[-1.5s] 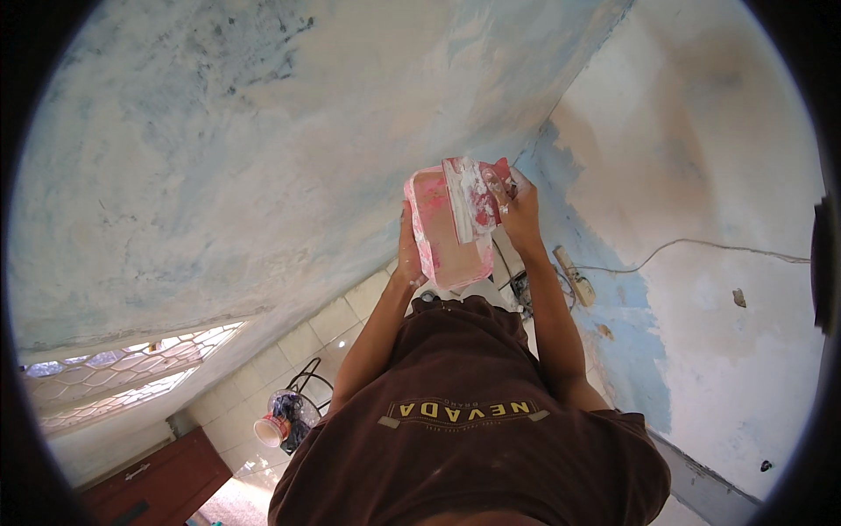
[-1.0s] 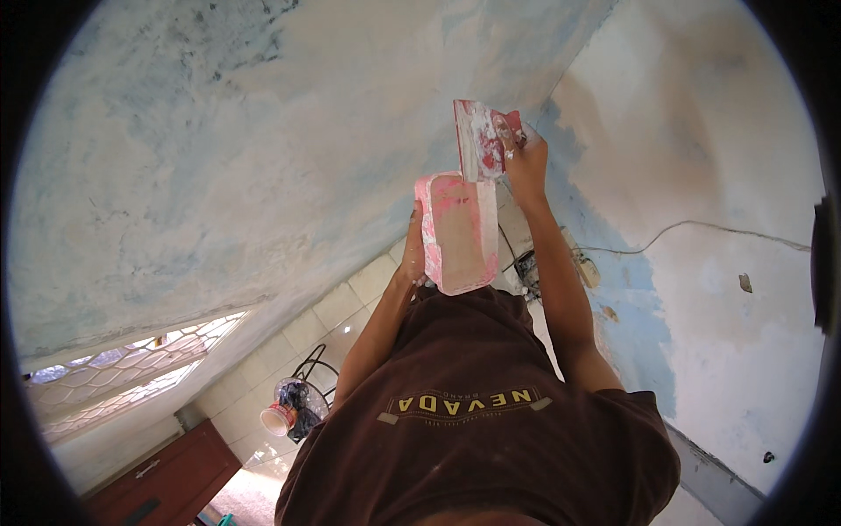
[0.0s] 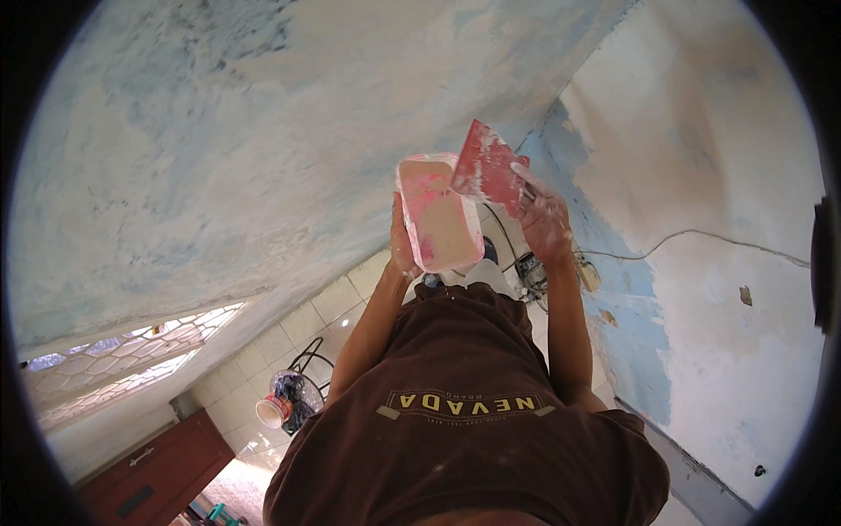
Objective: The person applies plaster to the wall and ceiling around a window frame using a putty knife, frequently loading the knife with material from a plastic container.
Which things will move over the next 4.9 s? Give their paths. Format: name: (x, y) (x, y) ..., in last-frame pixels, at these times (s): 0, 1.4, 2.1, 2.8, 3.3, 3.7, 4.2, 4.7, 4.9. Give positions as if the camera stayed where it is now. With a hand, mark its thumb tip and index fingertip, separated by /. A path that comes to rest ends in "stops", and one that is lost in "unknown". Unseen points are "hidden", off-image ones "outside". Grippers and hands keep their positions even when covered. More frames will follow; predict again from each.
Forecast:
pink plastic container: (440, 213) (450, 250) (432, 226) (437, 227) (425, 207) (419, 204) stops
red plastic putty knife: (489, 168) (487, 181) (476, 184) (503, 164) (499, 91) (512, 96) (480, 33) (526, 67) (547, 53)
left hand: (395, 196)/(442, 190) (409, 221)/(447, 211) (385, 215)/(425, 199) (399, 217)/(427, 205) (383, 207)/(407, 186) (379, 204)/(400, 182) (381, 201)/(403, 179) (383, 196)/(408, 175) (384, 196)/(412, 177)
right hand: (526, 204)/(521, 164) (500, 164)/(514, 149) (497, 185)/(495, 181) (528, 175)/(523, 166) (536, 89)/(526, 90) (544, 104)/(532, 104) (525, 26)/(510, 25) (549, 90)/(544, 77) (552, 79)/(552, 64)

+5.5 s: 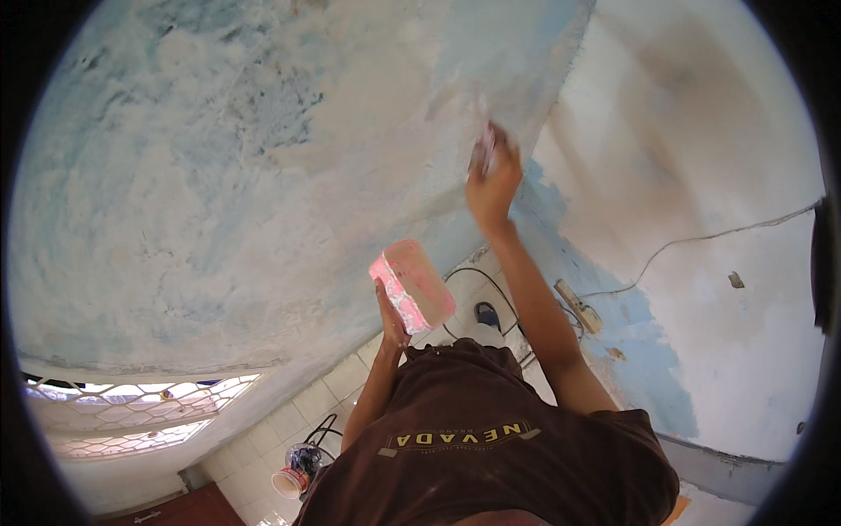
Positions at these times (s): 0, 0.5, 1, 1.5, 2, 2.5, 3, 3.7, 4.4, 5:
pink plastic container: (413, 287) (420, 283) (411, 283) (404, 290) (401, 303) (420, 274) (450, 253) (458, 235) (436, 263) (423, 267)
red plastic putty knife: (486, 134) (469, 131) (443, 237) (417, 297) (407, 315) (438, 279) (528, 159) (509, 91) (501, 148) (522, 136)
left hand: (377, 280)/(402, 263) (385, 277)/(409, 259) (368, 283)/(393, 256) (370, 296)/(399, 269) (369, 303)/(395, 279) (388, 278)/(414, 256) (417, 252)/(438, 233) (423, 231)/(449, 216) (402, 252)/(433, 246) (388, 259)/(419, 250)
right hand: (482, 143)/(487, 117) (467, 149)/(471, 131) (457, 235)/(462, 220) (422, 301)/(423, 274) (418, 304)/(418, 288) (449, 264)/(449, 259) (543, 164)/(540, 155) (506, 109)/(509, 89) (515, 159)/(511, 153) (536, 133)/(529, 134)

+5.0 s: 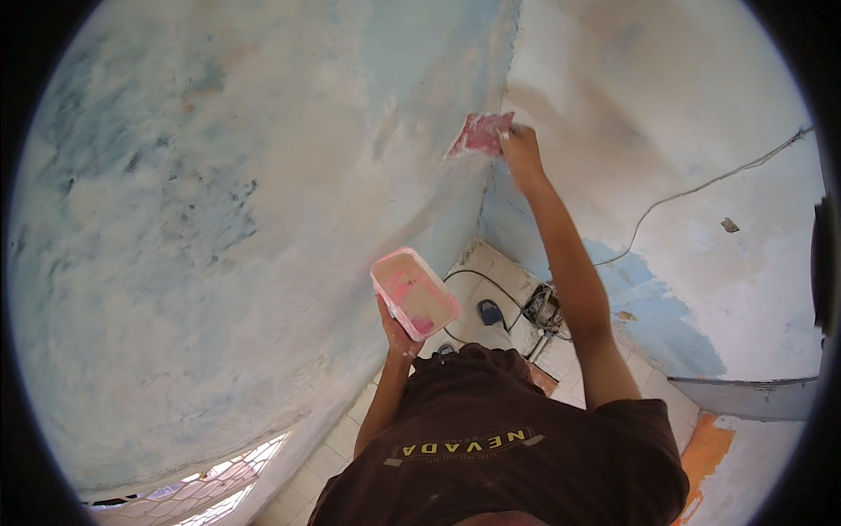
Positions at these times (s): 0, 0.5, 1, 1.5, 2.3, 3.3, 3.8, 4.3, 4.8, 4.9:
pink plastic container: (414, 293) (422, 284) (429, 287) (423, 283) (423, 294) (428, 295) (430, 298) (436, 301) (440, 307) (441, 309)
red plastic putty knife: (480, 135) (492, 18) (424, 171) (477, 159) (448, 251) (456, 255) (454, 254) (451, 244) (452, 227) (453, 226)
left hand: (377, 295)/(405, 276) (385, 285)/(413, 266) (391, 287)/(420, 270) (382, 288)/(409, 265) (379, 288)/(408, 264) (386, 289)/(416, 266) (388, 288)/(419, 269) (395, 290)/(426, 273) (402, 294)/(435, 280) (403, 294)/(436, 281)
right hand: (494, 129)/(487, 132) (499, 14)/(500, 15) (428, 192)/(423, 166) (509, 163)/(498, 146) (454, 239)/(458, 230) (461, 244)/(466, 238) (459, 243)/(466, 239) (455, 228)/(462, 226) (458, 212)/(465, 209) (459, 211)/(466, 207)

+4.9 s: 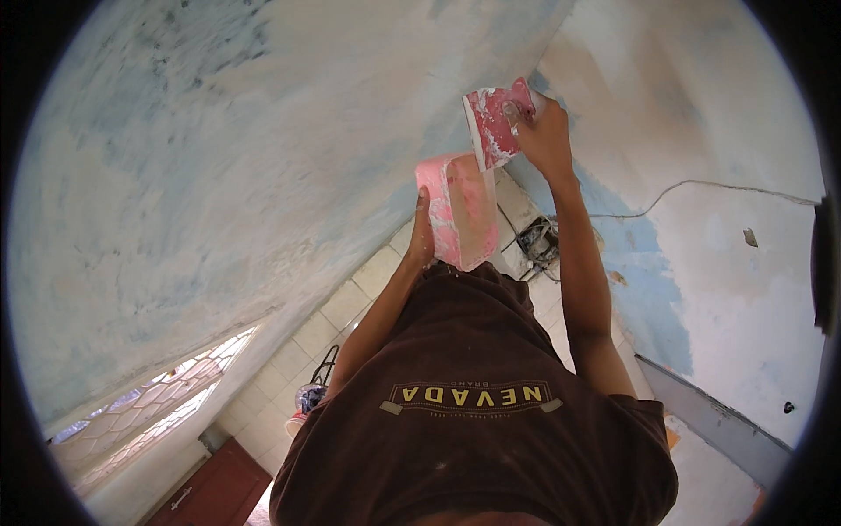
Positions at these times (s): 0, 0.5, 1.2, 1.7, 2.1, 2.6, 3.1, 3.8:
pink plastic container: (457, 212) (459, 213) (460, 205) (463, 205) (467, 204) (461, 200) (452, 192) (434, 178)
red plastic putty knife: (498, 122) (501, 120) (503, 129) (497, 121) (492, 109) (523, 108) (550, 112) (487, 60)
left hand: (419, 185)/(457, 180) (420, 187)/(458, 183) (424, 179)/(460, 177) (427, 181)/(464, 181) (433, 181)/(464, 182) (419, 180)/(454, 174) (405, 183)/(433, 166) (389, 173)/(417, 152)
right hand: (509, 107)/(517, 107) (514, 107)/(522, 109) (517, 117)/(523, 113) (504, 107)/(515, 107) (499, 95)/(509, 92) (534, 96)/(539, 94) (571, 114)/(570, 104) (487, 69)/(499, 32)

